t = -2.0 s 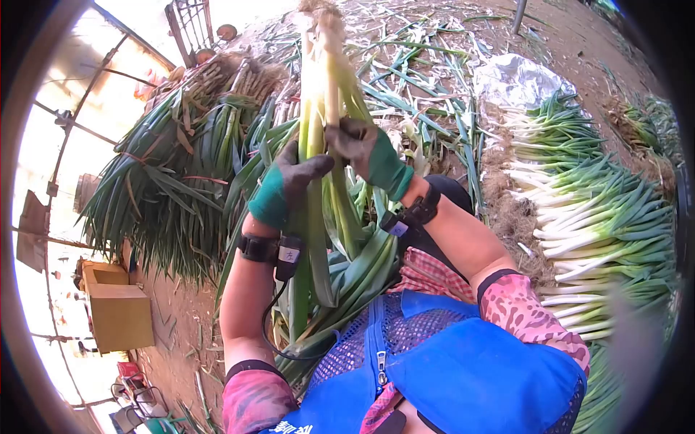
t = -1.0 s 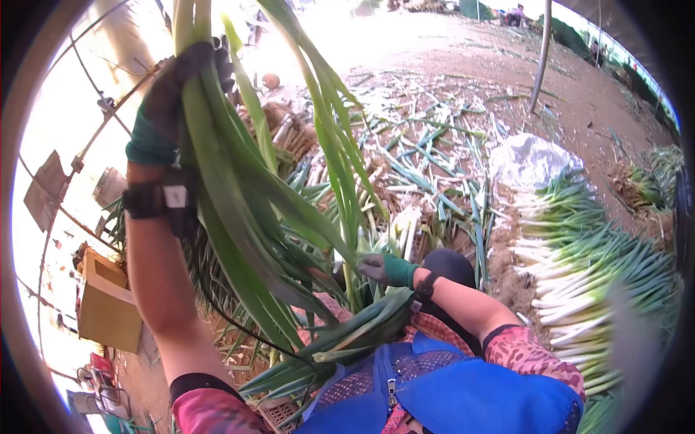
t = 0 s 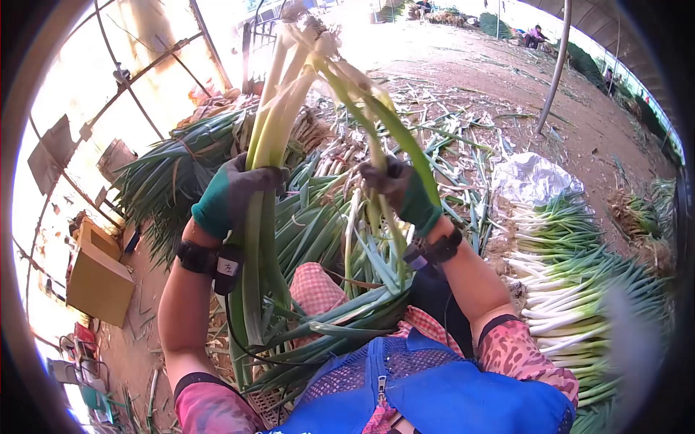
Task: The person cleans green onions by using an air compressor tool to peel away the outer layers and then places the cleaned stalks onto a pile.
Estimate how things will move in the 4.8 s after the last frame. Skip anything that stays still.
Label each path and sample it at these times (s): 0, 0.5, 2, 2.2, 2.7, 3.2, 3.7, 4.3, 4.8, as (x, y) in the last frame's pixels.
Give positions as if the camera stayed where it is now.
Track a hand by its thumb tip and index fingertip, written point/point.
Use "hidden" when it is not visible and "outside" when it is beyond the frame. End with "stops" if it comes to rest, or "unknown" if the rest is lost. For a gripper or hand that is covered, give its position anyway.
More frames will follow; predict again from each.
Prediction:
bunch of green onions: (264, 168) (324, 193) (332, 276) (325, 276) (335, 268) (349, 271) (326, 268) (335, 272) (329, 282)
loose outer onion leaves: (389, 152) (378, 136) (471, 181) (503, 151) (364, 218) (391, 179) (434, 187) (394, 213) (458, 186)
left hand: (275, 172)/(280, 167) (330, 214)/(335, 193) (329, 299)/(336, 280) (326, 299)/(333, 281) (339, 287)/(339, 276) (346, 293)/(343, 275) (327, 284)/(336, 274) (337, 290)/(347, 278) (332, 297)/(340, 285)
right hand: (363, 171)/(362, 170) (341, 159)/(329, 160) (481, 141)/(483, 139) (496, 127)/(498, 131) (377, 223)/(371, 211) (376, 194)/(380, 190) (430, 187)/(425, 188) (376, 229)/(378, 226) (474, 160)/(463, 160)

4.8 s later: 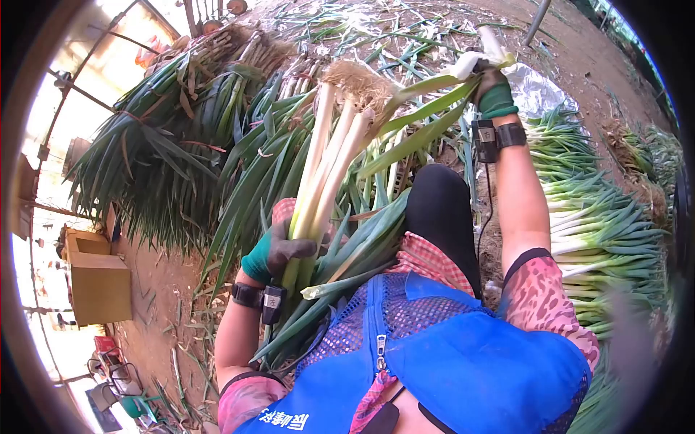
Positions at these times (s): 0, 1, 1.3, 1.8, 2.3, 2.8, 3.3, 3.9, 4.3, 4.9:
bunch of green onions: (306, 228) (67, 235) (73, 246) (379, 215) (611, 154) (589, 304) (576, 299) (577, 266) hidden hidden
bunch of green onions: (367, 244) (367, 244) (367, 244) (367, 244) (367, 244) (367, 244) (367, 244) (380, 236) (378, 236) (315, 215)
loose outer onion leaves: (451, 92) (371, 61) hidden hidden hidden hidden hidden hidden hidden hidden
right hand: (469, 63)/(455, 63) (409, 39)/(400, 18) (298, 135)/(260, 82) (372, 196)/(365, 189) (616, 186)/(632, 172) (583, 282)/(581, 290) (576, 270)/(571, 282) (563, 219)/(563, 218) (409, 192)/(409, 204) (323, 184)/(331, 168)

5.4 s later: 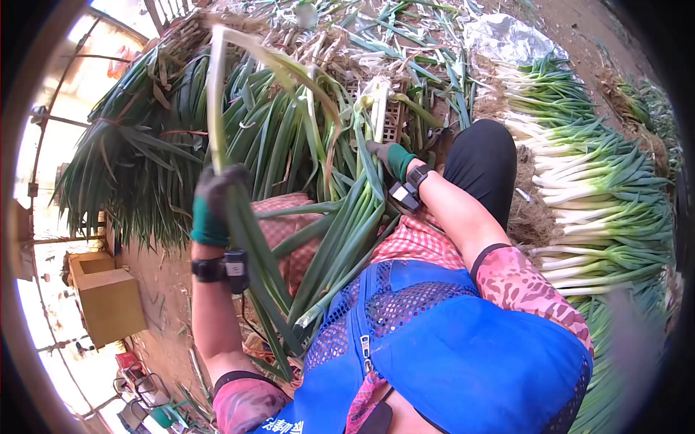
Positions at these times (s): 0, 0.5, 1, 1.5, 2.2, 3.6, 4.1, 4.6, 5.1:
bunch of green onions: (226, 184) (268, 192) (306, 188) (316, 180) (303, 191) (306, 205) (317, 198) (319, 216) (307, 231)
left hand: (228, 168)/(231, 166) (278, 163)/(284, 163) (322, 169)/(320, 170) (321, 170)/(327, 169) (312, 193)/(315, 188) (312, 212)/(318, 197) (328, 220)/(335, 202) (328, 230)/(340, 218) (312, 256)/(323, 240)
right hand: (365, 146)/(375, 146) (291, 147)/(290, 144) (354, 162)/(356, 162) (372, 147)/(373, 148) (339, 168)/(344, 171) (361, 101)/(373, 91) (329, 121)/(328, 109) (409, 46)/(411, 38) (385, 81)/(378, 66)

